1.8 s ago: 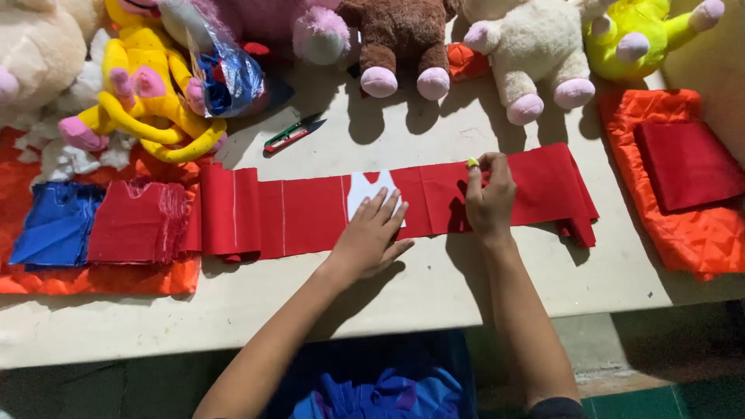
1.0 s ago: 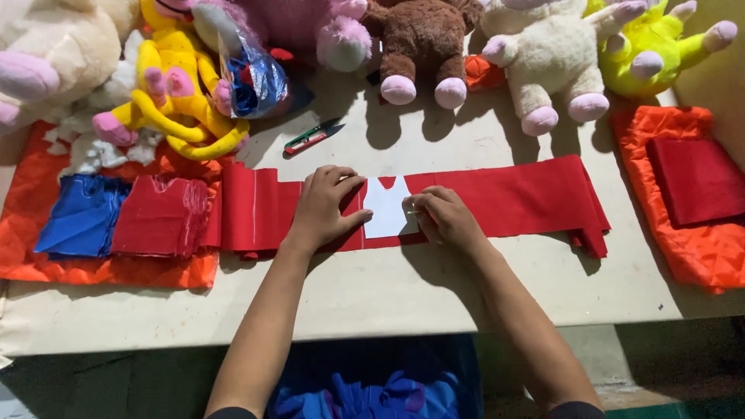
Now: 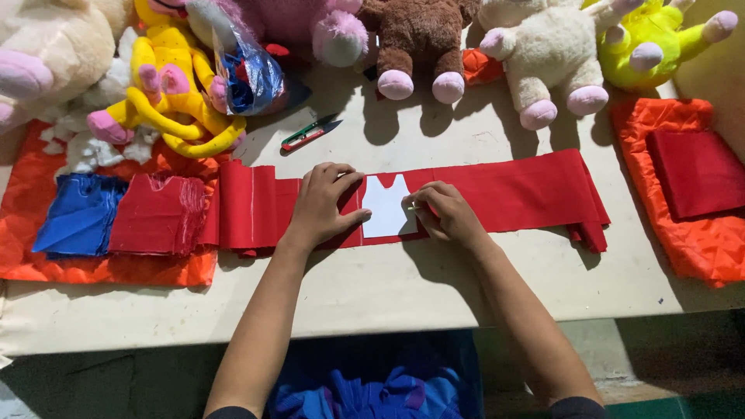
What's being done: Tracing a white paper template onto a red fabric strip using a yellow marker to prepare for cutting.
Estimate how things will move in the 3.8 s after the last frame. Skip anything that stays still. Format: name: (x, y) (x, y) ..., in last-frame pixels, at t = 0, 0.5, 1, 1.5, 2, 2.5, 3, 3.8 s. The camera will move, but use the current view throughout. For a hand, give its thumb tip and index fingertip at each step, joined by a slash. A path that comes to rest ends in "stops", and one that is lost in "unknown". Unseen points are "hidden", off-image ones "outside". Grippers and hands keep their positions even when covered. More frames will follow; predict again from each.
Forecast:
small yellow chalk marker: (411, 205) (411, 206) (411, 205) (410, 205) (409, 206) (411, 205) (441, 176) (441, 176)
left hand: (370, 212)/(361, 176) (369, 212)/(362, 177) (401, 229)/(403, 205) (400, 232)/(400, 208) (376, 214)/(377, 196) (392, 224)/(395, 209) (399, 221)/(399, 202) (403, 224)/(406, 200)
right hand: (413, 206)/(414, 205) (414, 207)/(414, 206) (414, 208)/(414, 205) (415, 209)/(414, 205) (413, 210)/(411, 206) (413, 209)/(411, 206) (447, 180)/(447, 178) (443, 183)/(441, 171)

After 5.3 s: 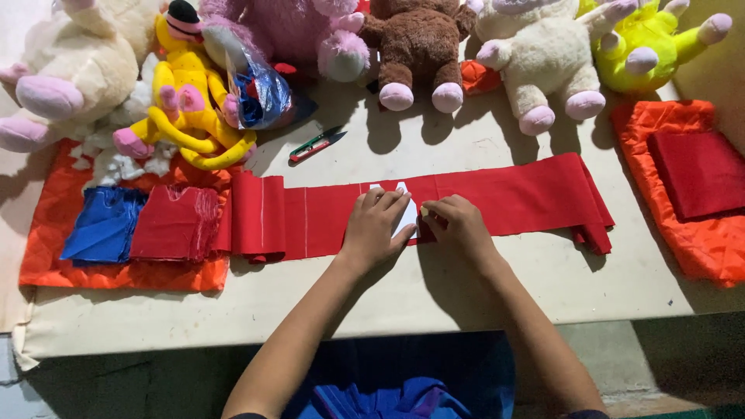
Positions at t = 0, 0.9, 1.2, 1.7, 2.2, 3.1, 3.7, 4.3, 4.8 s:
white vest-shaped paper template: (391, 212) (391, 212) (391, 212) (391, 212) (391, 212) (391, 212) (386, 214) (471, 202) (414, 205)
small yellow chalk marker: (425, 212) (420, 217) (418, 200) (414, 166) (419, 189) (428, 254) (449, 243) (469, 232) (416, 236)
long red fabric strip: (426, 205) (426, 205) (426, 205) (426, 205) (426, 205) (426, 205) (424, 205) (403, 210) (382, 214)
left hand: (412, 225)/(408, 197) (412, 227)/(408, 196) (408, 229)/(408, 196) (409, 231)/(406, 197) (410, 229)/(407, 194) (415, 228)/(407, 196) (359, 194)/(346, 174) (326, 194)/(312, 170) (325, 195)/(312, 171)
right hand: (428, 218)/(425, 206) (426, 220)/(418, 210) (423, 209)/(418, 201) (416, 170)/(413, 161) (423, 198)/(418, 188) (441, 262)/(435, 263) (400, 246)/(395, 243) (474, 234)/(474, 231) (425, 235)/(421, 232)

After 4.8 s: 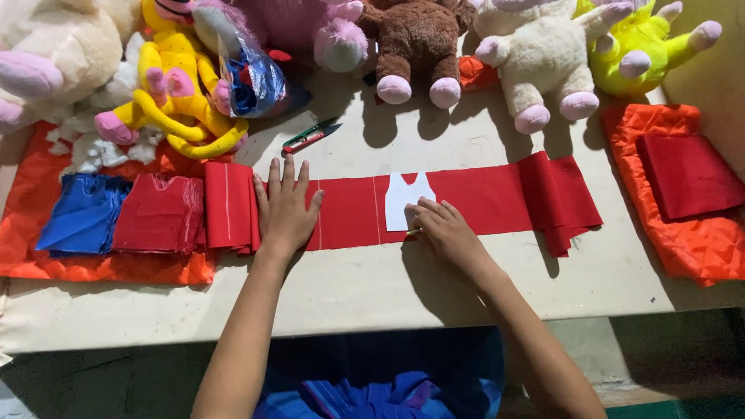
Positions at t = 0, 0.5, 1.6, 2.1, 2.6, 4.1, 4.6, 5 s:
small yellow chalk marker: (412, 233) (409, 237) hidden (451, 168) (452, 174) (437, 204) hidden hidden
left hand: (321, 190)/(307, 165) (321, 190)/(307, 165) (323, 193)/(309, 169) (403, 197)/(409, 184) (415, 216)/(417, 201) (426, 221)/(420, 194) stops
right hand: (421, 233)/(416, 229) (417, 240)/(409, 234) (419, 235)/(417, 233) (453, 174)/(452, 168) (450, 180)/(451, 166) (439, 202)/(438, 202) (434, 162)/(434, 161) (437, 170)/(436, 168)

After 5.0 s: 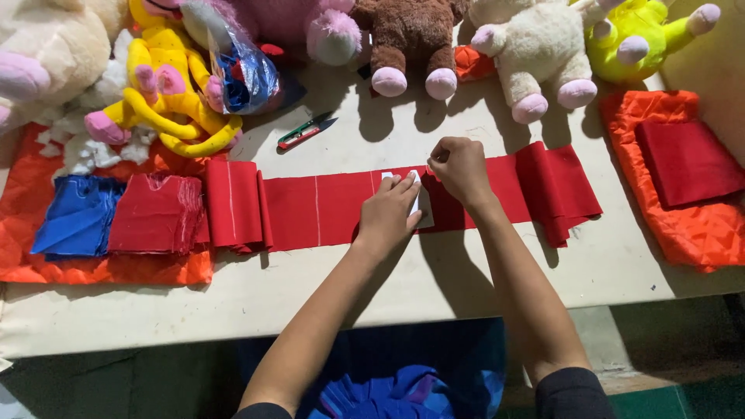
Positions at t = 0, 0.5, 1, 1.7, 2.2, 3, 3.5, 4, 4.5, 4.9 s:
white vest-shaped paper template: (405, 201) (405, 201) (405, 201) (405, 201) (384, 208) (388, 200) (401, 196) stops
small yellow chalk marker: hidden hidden hidden (453, 155) (482, 151) (483, 151) (475, 155) (474, 155) hidden hidden
long red fabric strip: (376, 206) (376, 206) (376, 206) (376, 206) (424, 200) (434, 195) stops
left hand: (418, 214)/(417, 185) (418, 213)/(416, 186) (423, 214)/(417, 185) (421, 210)/(416, 185) (356, 206)/(337, 173) (422, 238)/(410, 206) (431, 231)/(424, 201) (430, 231)/(423, 202) (388, 211)/(369, 178) (396, 214)/(373, 178)
right hand: (433, 161)/(432, 159) (432, 170)/(428, 168) (439, 208)/(437, 206) (456, 151)/(455, 147) (493, 147)/(490, 145) (494, 149)/(491, 147) (485, 152)/(483, 150) (482, 152)/(480, 150) (559, 159)/(546, 149) (546, 181)/(549, 182)

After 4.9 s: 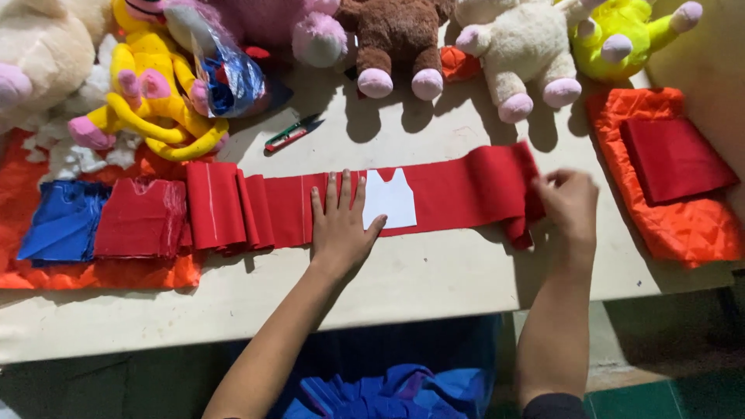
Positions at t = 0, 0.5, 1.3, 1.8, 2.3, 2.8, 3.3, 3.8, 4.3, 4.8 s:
left hand: (385, 216)/(362, 180) (384, 216)/(363, 180) (378, 208)/(362, 182) (348, 182)/(342, 166) (373, 215)/(361, 178) stops
right hand: (534, 181)/(538, 182) (503, 193)/(521, 194) (444, 181)/(478, 168) (399, 198)/(409, 167) (399, 199)/(410, 170) (401, 198)/(410, 171) (402, 198)/(409, 174) stops

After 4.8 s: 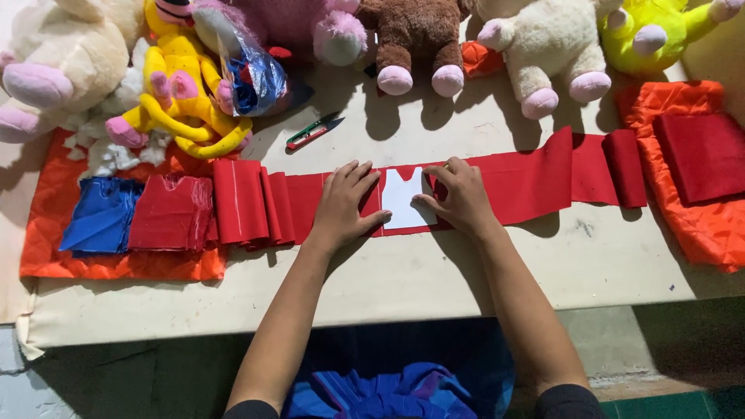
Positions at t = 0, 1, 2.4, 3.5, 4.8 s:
left hand: (390, 214)/(379, 175) (390, 216)/(379, 175) (388, 219)/(400, 204) (420, 221)/(417, 178) (422, 219)/(418, 177)
right hand: (419, 196)/(426, 172) (420, 197)/(424, 173) (419, 196)/(424, 172) (458, 186)/(449, 178) (453, 200)/(443, 196)

